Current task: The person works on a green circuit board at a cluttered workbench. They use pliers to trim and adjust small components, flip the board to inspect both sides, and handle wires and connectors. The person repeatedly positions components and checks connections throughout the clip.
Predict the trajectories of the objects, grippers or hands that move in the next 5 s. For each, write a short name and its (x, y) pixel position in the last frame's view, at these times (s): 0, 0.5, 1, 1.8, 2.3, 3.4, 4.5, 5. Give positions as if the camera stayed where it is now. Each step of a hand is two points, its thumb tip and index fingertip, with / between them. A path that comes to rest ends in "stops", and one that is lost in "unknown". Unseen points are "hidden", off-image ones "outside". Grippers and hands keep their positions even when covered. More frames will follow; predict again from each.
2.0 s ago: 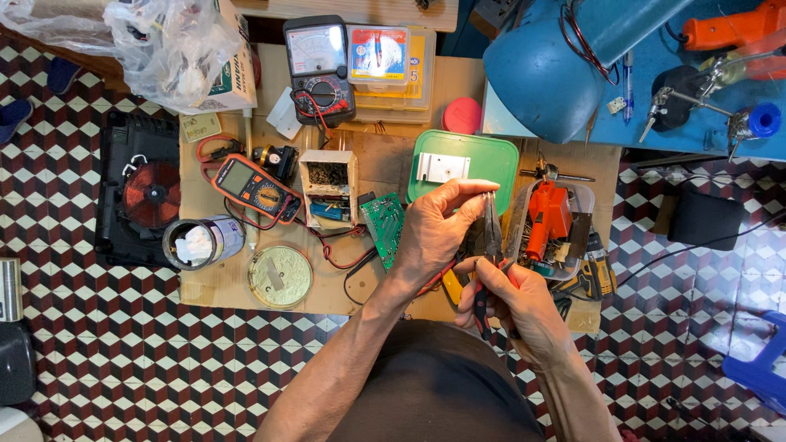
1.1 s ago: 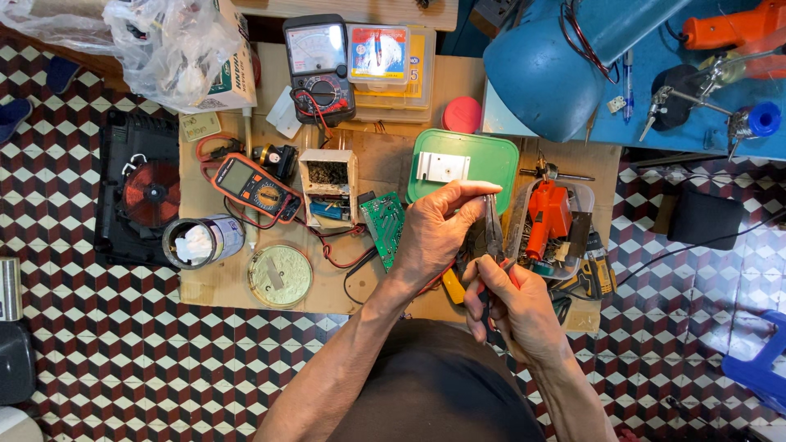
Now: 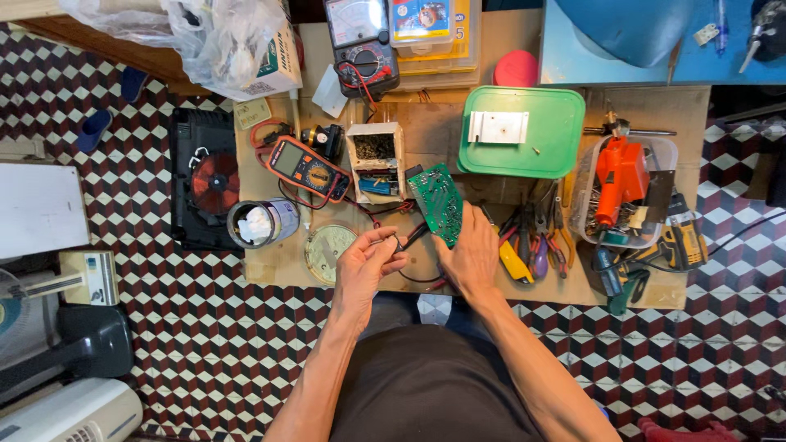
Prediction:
green and tan circuit board: (438, 203) (397, 212) (377, 240) (635, 153) (634, 150) (646, 129) (655, 144) (658, 152)
small electronic component: (399, 244) (366, 224) (384, 186) (491, 152) (514, 122) (516, 130) (516, 143) (514, 147)
left hand: (389, 240)/(393, 231) (359, 228)/(368, 221) (372, 193)/(385, 177) (490, 167)/(486, 134) (513, 138)/(513, 101) (515, 146)/(525, 107) (507, 165)/(526, 132) (504, 164)/(518, 134)
right hand: (436, 241)/(468, 203) (429, 246)/(457, 202) (448, 256)/(516, 196) (632, 181)/(543, 162) (626, 189)/(537, 174) (613, 189)/(538, 170) (604, 194)/(533, 179) (601, 197)/(531, 183)

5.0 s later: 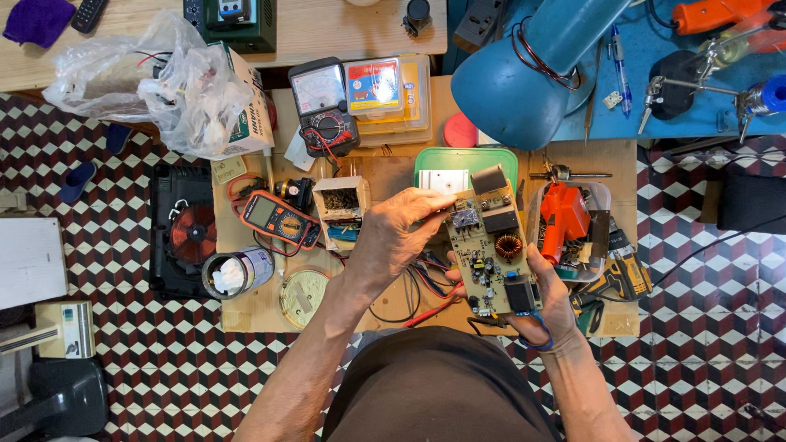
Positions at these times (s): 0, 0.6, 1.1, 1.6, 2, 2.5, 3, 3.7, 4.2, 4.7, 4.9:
left hand: (445, 221)/(453, 196) (445, 223)/(453, 198) (444, 227)/(455, 202) (441, 229)/(455, 205) (438, 230)/(454, 204) (436, 232)/(454, 206) (438, 232)/(452, 207) (448, 234)/(452, 201) (450, 230)/(438, 187) (474, 248)/(480, 238) (467, 246)/(474, 228)
right hand: (532, 244)/(477, 232) (531, 248)/(479, 234) (531, 249)/(479, 234) (530, 250)/(477, 234) (529, 251)/(478, 235) (526, 253)/(474, 240) (525, 255)/(474, 243) (531, 249)/(476, 237) (534, 249)/(473, 245) (514, 249)/(478, 242) (509, 256)/(475, 252)

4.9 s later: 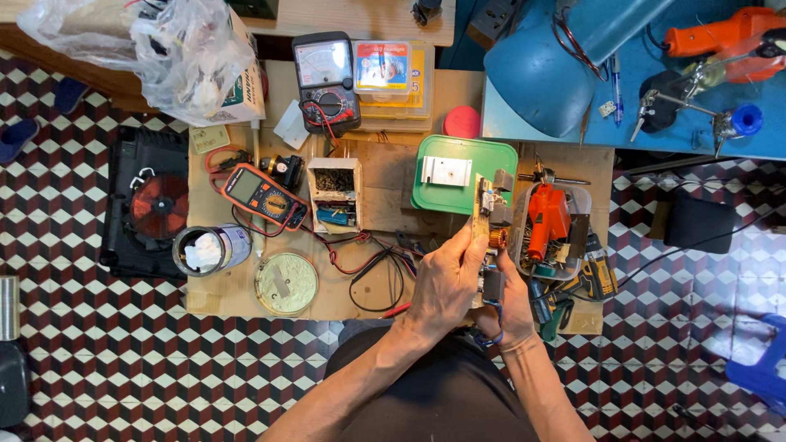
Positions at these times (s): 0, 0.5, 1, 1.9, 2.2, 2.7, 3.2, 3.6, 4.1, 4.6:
green and tan circuit board: (484, 239) (475, 224) (487, 238) (492, 243) (493, 247) (492, 256) (504, 272) (507, 240) (516, 205) (521, 201)
left hand: (482, 236)/(485, 220) (467, 232)/(471, 209) (462, 233)/(474, 206) (446, 241)/(435, 180) (445, 232)/(442, 180) (448, 249)/(467, 211) (457, 249)/(468, 234) (469, 205)/(476, 206) (471, 199)/(480, 181) (473, 194)/(485, 176)
right hand: (505, 251)/(473, 244) (501, 250)/(496, 231) (475, 291)/(520, 227) (487, 301)/(530, 226) (486, 307)/(533, 231) (492, 316)/(531, 239) (545, 295)/(510, 266) (579, 215)/(529, 216) (553, 191)/(530, 192) (559, 190)/(538, 191)

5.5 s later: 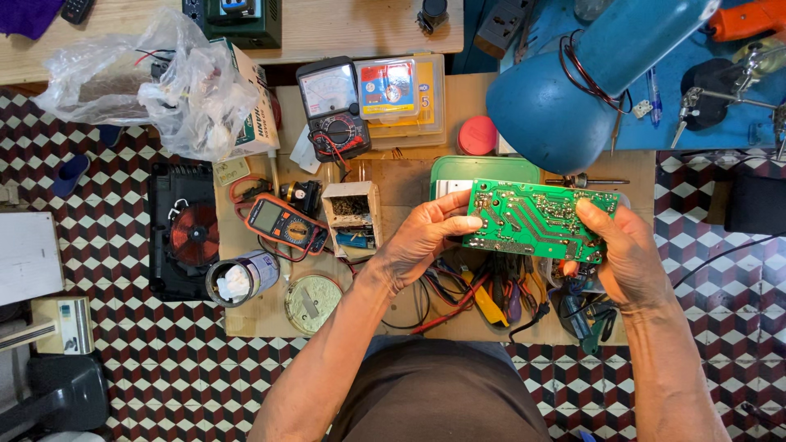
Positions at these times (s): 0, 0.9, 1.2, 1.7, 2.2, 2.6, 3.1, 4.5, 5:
green and tan circuit board: (540, 222) (538, 224) (537, 226) (537, 234) (538, 239) (540, 245) (533, 253) (518, 255) (518, 262)
left hand: (476, 222)/(492, 192) (460, 209)/(485, 192) (457, 197)/(483, 196) (465, 213)/(487, 195) (466, 218)/(487, 200) (466, 227)/(489, 206) (462, 226)/(486, 217) (448, 238)/(465, 225) (440, 241)/(461, 231)
right hand: (585, 204)/(559, 203) (588, 208)/(563, 203) (586, 208)/(557, 212) (587, 211)/(557, 216) (587, 215)/(559, 215) (589, 220)/(560, 219) (581, 225)/(551, 219) (566, 229)/(538, 222) (565, 250)/(551, 237)

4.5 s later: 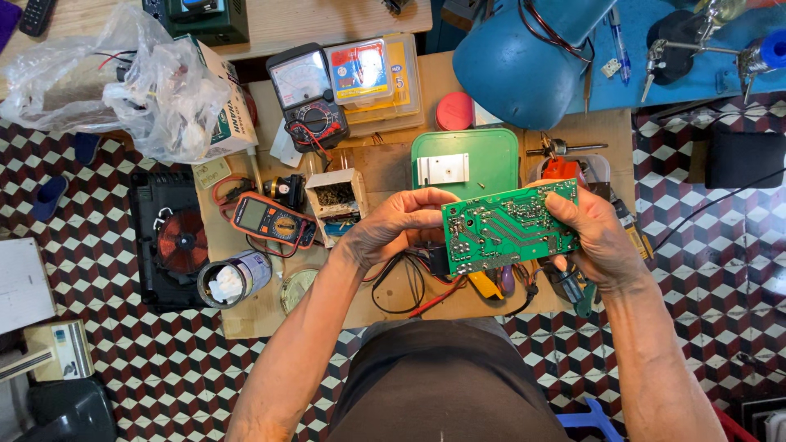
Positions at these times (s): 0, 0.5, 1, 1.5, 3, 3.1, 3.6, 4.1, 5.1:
green and tan circuit board: (511, 227) (512, 233) (481, 210) (481, 174) (473, 171) stops
left hand: (439, 217)/(456, 203) (432, 220)/(452, 208) (437, 177)/(445, 163) (450, 148)/(449, 124) (451, 136)/(450, 128) stops
right hand: (555, 196)/(528, 192) (557, 216)/(542, 206) (510, 269)/(496, 246) (499, 226)/(479, 206) (457, 230)/(466, 197) stops

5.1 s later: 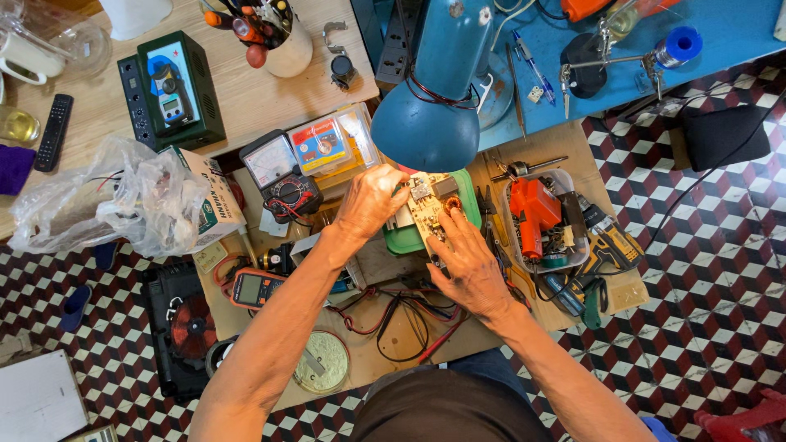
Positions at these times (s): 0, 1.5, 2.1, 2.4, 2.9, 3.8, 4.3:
green and tan circuit board: (432, 216) (425, 245) stops
red and black handled pliers: hidden (478, 321) (478, 321) (478, 321) (496, 311) (496, 322) outside
small electronic component: (403, 183) (412, 325) (356, 365) (336, 366) (363, 365) (395, 347) (392, 320)
left hand: (408, 187)/(405, 178) (399, 332)/(413, 324) (347, 376)/(357, 369) (330, 374)/(340, 371) (356, 374)/(368, 371) (385, 356)/(399, 349) (374, 327)/(396, 319)
right hand: (432, 268)/(429, 237) (418, 330)/(417, 317) (406, 376)/(406, 353) (470, 338)/(470, 340) (515, 308)/(516, 292) (516, 308)/(521, 310) (597, 423)/(610, 390)

